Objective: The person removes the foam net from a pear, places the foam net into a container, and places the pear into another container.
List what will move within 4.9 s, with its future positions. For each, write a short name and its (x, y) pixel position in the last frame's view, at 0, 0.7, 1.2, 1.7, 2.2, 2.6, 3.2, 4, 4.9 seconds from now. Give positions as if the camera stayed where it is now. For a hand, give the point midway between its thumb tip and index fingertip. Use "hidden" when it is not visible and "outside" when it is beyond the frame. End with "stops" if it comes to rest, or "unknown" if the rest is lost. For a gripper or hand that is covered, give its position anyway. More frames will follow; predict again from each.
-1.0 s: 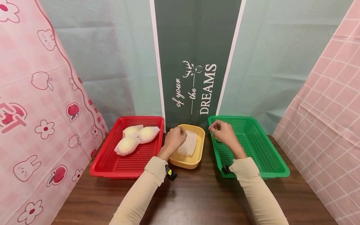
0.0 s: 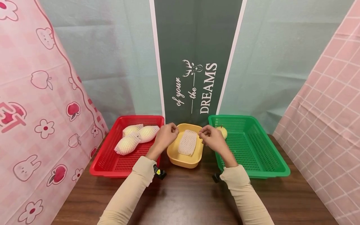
left hand: (180, 131) (173, 130) (169, 127) (165, 125) (160, 124) (159, 124) (157, 124) (156, 125) (153, 128)
right hand: (204, 134) (193, 140) (185, 143) (179, 144) (174, 146) (170, 147) (167, 146) (164, 145) (161, 148)

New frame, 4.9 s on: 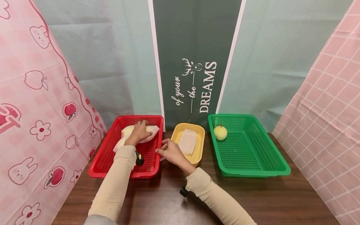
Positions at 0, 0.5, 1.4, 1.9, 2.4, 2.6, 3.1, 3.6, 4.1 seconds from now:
yellow pear: (147, 134) (147, 133) (147, 134) (148, 134) (149, 133) (149, 133) (149, 132) (150, 130) (150, 128)

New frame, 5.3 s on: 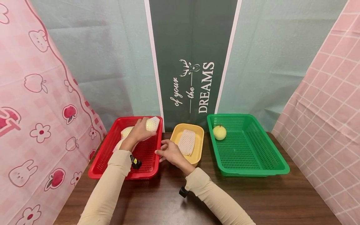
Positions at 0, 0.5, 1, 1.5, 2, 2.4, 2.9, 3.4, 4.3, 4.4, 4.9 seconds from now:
yellow pear: (150, 126) (151, 126) (152, 125) (155, 125) (158, 126) (160, 125) (163, 125) (165, 124) (170, 123) stops
white foam net: (152, 125) (153, 125) (154, 124) (157, 124) (160, 125) (162, 124) (165, 124) (167, 123) (172, 121) stops
left hand: (155, 126) (156, 127) (157, 125) (160, 125) (164, 126) (166, 126) (169, 125) (171, 123) (177, 122) stops
right hand: (160, 148) (160, 148) (162, 146) (166, 141) (170, 137) (172, 135) (174, 133) (176, 131) (181, 128) (182, 128) (184, 128)

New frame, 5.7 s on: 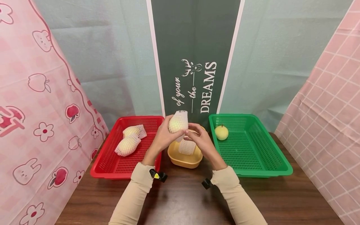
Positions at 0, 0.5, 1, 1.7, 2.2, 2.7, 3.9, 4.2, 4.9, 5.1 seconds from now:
right hand: (190, 128) (191, 128) (193, 128) (195, 129) (195, 130) (193, 132) (201, 124) (203, 119) (199, 119) (198, 120)

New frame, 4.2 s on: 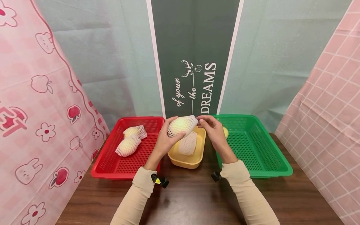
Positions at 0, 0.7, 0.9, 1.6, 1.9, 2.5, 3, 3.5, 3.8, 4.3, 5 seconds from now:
yellow pear: (179, 127) (179, 128) (180, 128) (181, 128) (180, 128) (182, 128) (183, 127) (187, 127) (188, 127) (189, 127) (192, 126)
white foam net: (182, 126) (182, 127) (182, 127) (182, 128) (182, 128) (183, 128) (184, 128) (186, 129) (186, 128) (187, 128) (190, 127)
right hand: (203, 119) (199, 119) (198, 120) (196, 124) (194, 124) (195, 125) (194, 126) (195, 127) (196, 127) (197, 126) (200, 125)

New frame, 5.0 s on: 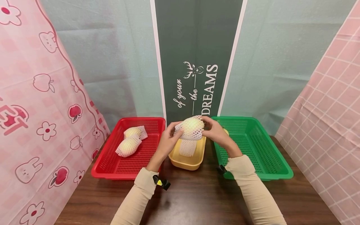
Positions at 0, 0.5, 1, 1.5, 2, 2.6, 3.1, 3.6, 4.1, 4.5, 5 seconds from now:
yellow pear: (193, 127) (194, 127) (197, 126) (199, 125) (201, 125) (205, 125) (207, 124) (209, 124) (213, 124) (215, 124) (217, 125)
right hand: (201, 126) (204, 126) (205, 125) (207, 125) (207, 125) (210, 124) (213, 123) (215, 123) (218, 123) (220, 123) (222, 123)

